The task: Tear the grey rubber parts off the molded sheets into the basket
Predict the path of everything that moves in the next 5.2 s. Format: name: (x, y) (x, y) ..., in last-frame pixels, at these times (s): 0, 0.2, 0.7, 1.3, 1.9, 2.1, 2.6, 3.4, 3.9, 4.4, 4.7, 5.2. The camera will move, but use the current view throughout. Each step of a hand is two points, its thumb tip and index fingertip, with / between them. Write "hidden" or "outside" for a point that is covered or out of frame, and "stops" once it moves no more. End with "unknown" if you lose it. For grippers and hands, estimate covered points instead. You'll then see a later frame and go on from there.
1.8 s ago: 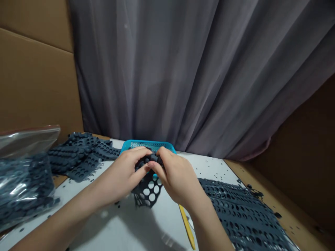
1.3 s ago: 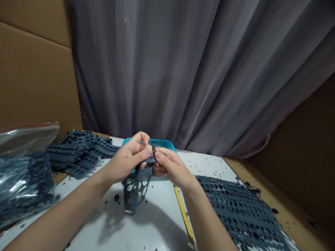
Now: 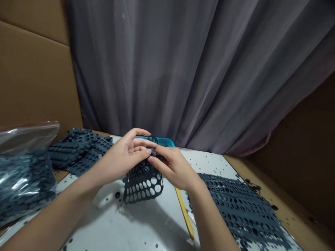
grey perforated rubber sheet: (143, 178) (149, 175) (147, 187) (152, 187) (138, 191) (144, 187) (140, 191) (142, 212) (147, 190) (154, 179) (150, 186) (152, 182)
small grey rubber ring: hidden hidden hidden hidden hidden hidden hidden hidden (155, 155) (188, 147) hidden hidden
left hand: (152, 148)/(150, 136) (154, 153)/(148, 155) (152, 161)/(150, 170) (152, 157)/(152, 169) (150, 155)/(141, 166) (150, 156)/(139, 167) (145, 153)/(140, 165) (154, 185)/(142, 190) (147, 149)/(138, 161) (151, 153)/(156, 159) (156, 163)/(158, 159) (148, 161)/(150, 150)
right hand: (149, 158)/(157, 165) (151, 157)/(164, 166) (149, 173)/(166, 170) (171, 149)/(168, 144) (155, 159)/(153, 160) (153, 157)/(153, 161) (198, 137)/(193, 150) (152, 181)/(160, 191) (163, 142)/(167, 157) (187, 146)/(185, 156) (159, 165)/(172, 169) (166, 167)/(179, 173)

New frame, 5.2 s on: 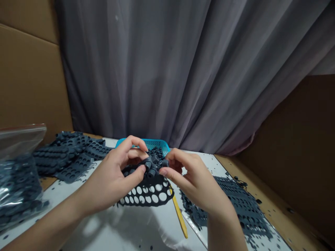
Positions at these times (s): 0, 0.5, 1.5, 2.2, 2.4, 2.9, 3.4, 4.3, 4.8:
grey perforated rubber sheet: (147, 184) (151, 181) (146, 178) (139, 182) (144, 178) (144, 182) (140, 176) (145, 178) (147, 191)
left hand: (143, 164)/(144, 152) (144, 170)/(152, 159) (145, 150)/(137, 152) (148, 156)/(148, 146) (152, 160)/(151, 148) (144, 150)/(134, 155) (143, 146)/(133, 151) (145, 149)/(135, 152) (152, 174)/(157, 155)
right hand: (160, 169)/(172, 174) (156, 171)/(168, 175) (147, 150)/(148, 157) (149, 167)/(164, 168) (153, 162)/(162, 171) (156, 151)/(157, 164) (155, 149)/(152, 158) (153, 150)/(153, 161) (149, 168)/(162, 179)

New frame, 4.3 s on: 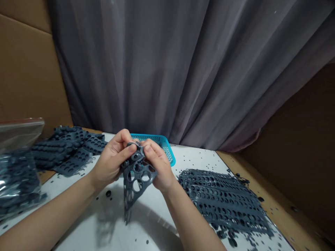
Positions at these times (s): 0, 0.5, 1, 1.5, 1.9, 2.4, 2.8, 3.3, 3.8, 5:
grey perforated rubber sheet: (137, 174) (139, 188) (126, 186) (136, 183) (125, 215) (127, 196) (115, 205) (127, 203) (110, 226) (102, 200)
left hand: (138, 144)/(128, 147) (146, 170)/(151, 151) (141, 147)/(137, 144) (145, 149)/(143, 143) (149, 174)/(139, 196) unknown
right hand: (147, 144)/(148, 156) (141, 164)/(156, 175) (150, 148)/(153, 163) (144, 150)/(154, 166) (144, 176)/(162, 197) (147, 152)/(148, 172) (147, 156)/(145, 174) (150, 162)/(156, 178) (138, 178)/(154, 200) (166, 142)/(158, 164)

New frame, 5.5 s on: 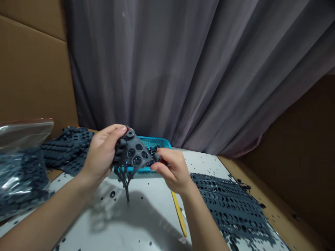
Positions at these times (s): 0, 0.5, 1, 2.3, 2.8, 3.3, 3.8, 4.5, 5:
grey perforated rubber sheet: (132, 157) (139, 167) (144, 195) (129, 196) (146, 159) (129, 142) (148, 146) (146, 189) (151, 196)
left hand: (128, 129)/(130, 131) (137, 139)/(140, 143) (155, 167)/(147, 178) unknown
right hand: (149, 167)/(163, 172) (164, 147)/(163, 140) (148, 174)/(157, 186) (163, 143)/(157, 156) (163, 142)/(166, 141) (154, 151)/(166, 152) (168, 142)/(171, 132) (150, 175)/(169, 174) (150, 174)/(164, 182)

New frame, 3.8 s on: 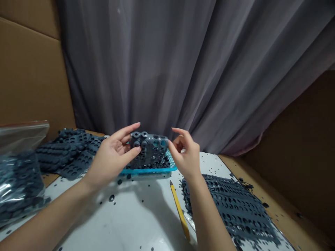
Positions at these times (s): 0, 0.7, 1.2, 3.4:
grey perforated rubber sheet: (148, 148) (145, 195) (151, 202) (135, 187)
left hand: (142, 146)/(139, 124) (149, 173)/(157, 151) (155, 173)/(150, 170) unknown
right hand: (168, 143)/(171, 132) (149, 180)/(170, 178) (149, 179)/(165, 186) (157, 151)/(153, 164)

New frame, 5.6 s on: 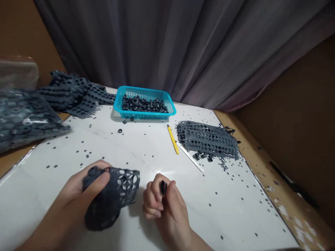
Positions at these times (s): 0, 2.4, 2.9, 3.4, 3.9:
grey perforated rubber sheet: hidden (148, 120) (110, 133) (109, 101) (108, 90)
small grey rubber ring: hidden hidden (144, 71) (161, 65) (158, 82)
right hand: (173, 179)/(160, 202) (157, 56)/(154, 86) (153, 48)/(150, 87) (177, 37)/(154, 87) (164, 70)/(157, 96)

